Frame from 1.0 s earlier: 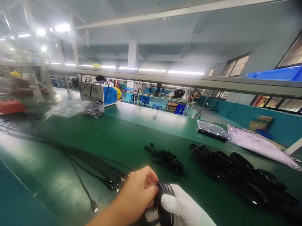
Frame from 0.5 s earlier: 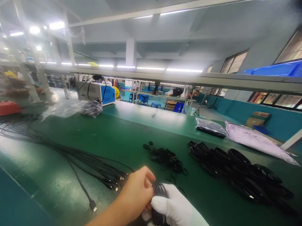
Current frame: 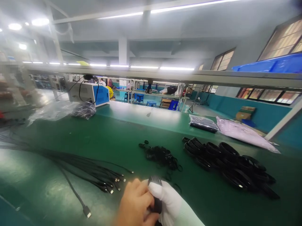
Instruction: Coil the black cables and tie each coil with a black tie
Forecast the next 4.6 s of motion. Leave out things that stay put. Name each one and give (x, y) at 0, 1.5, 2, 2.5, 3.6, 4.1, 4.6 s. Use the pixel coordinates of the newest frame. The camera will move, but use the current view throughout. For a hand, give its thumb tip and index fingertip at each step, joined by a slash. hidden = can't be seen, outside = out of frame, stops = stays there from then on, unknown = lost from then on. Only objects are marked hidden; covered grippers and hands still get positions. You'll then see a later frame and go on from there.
black cable: (156, 195) (180, 173) (177, 179) (171, 180) (172, 190) (163, 191) (155, 186)
small black tie: hidden (151, 175) hidden hidden (159, 184) hidden hidden
left hand: (150, 217)/(150, 213) (160, 167)/(157, 169) unknown
right hand: (153, 185)/(148, 191) (169, 168)/(171, 163) (177, 187)/(165, 176) (164, 194)/(159, 173) (180, 208)/(164, 180) (166, 191)/(152, 181) (152, 189)/(148, 175)

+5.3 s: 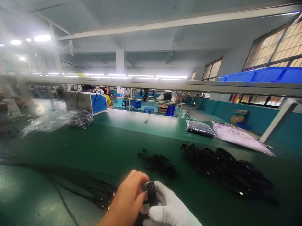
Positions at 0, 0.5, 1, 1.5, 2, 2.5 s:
left hand: (143, 193)/(150, 189) (141, 188)/(150, 186) (143, 186)/(150, 180) (141, 182)/(149, 185) (144, 182)/(151, 178) (140, 184)/(149, 184)
right hand: (153, 216)/(146, 192) (152, 210)/(142, 191) (156, 196)/(144, 189) (151, 202)/(144, 183) (156, 198)/(144, 185) (155, 190)/(140, 188)

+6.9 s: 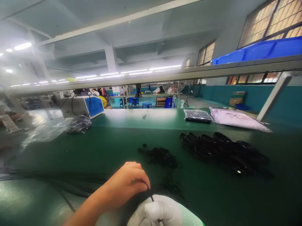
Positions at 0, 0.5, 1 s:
black cable: (152, 198) (188, 176) (154, 206)
right hand: (145, 213)/outside (183, 159)/(172, 158) (155, 212)/(142, 214)

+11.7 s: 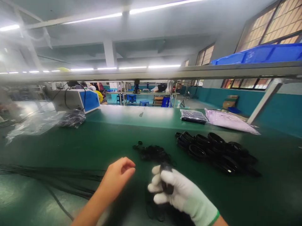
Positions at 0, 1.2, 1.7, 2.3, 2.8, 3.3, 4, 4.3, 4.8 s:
black cable: (167, 179) hidden hidden (158, 182) (149, 194) (162, 191) (152, 193) stops

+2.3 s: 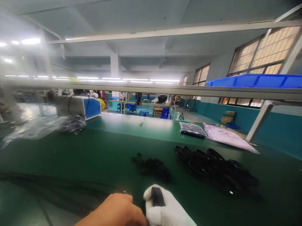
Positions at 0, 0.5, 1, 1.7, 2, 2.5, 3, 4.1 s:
black cable: (158, 199) (147, 213) (162, 209) (150, 211) (149, 211) (149, 210) (142, 211) (144, 203)
left hand: outside outside/(146, 210) (143, 213)/(143, 218) (141, 197)/(152, 196) (140, 195)/(150, 194) (141, 194)/(150, 194) (144, 192)/(148, 190) (135, 197)/(145, 194)
right hand: (150, 212)/(147, 199) (137, 216)/(137, 191) outside/(152, 204) (153, 193)/(146, 203) (154, 192)/(139, 204) (151, 189)/(137, 213) (142, 200)/(136, 198) (146, 225)/(137, 195)

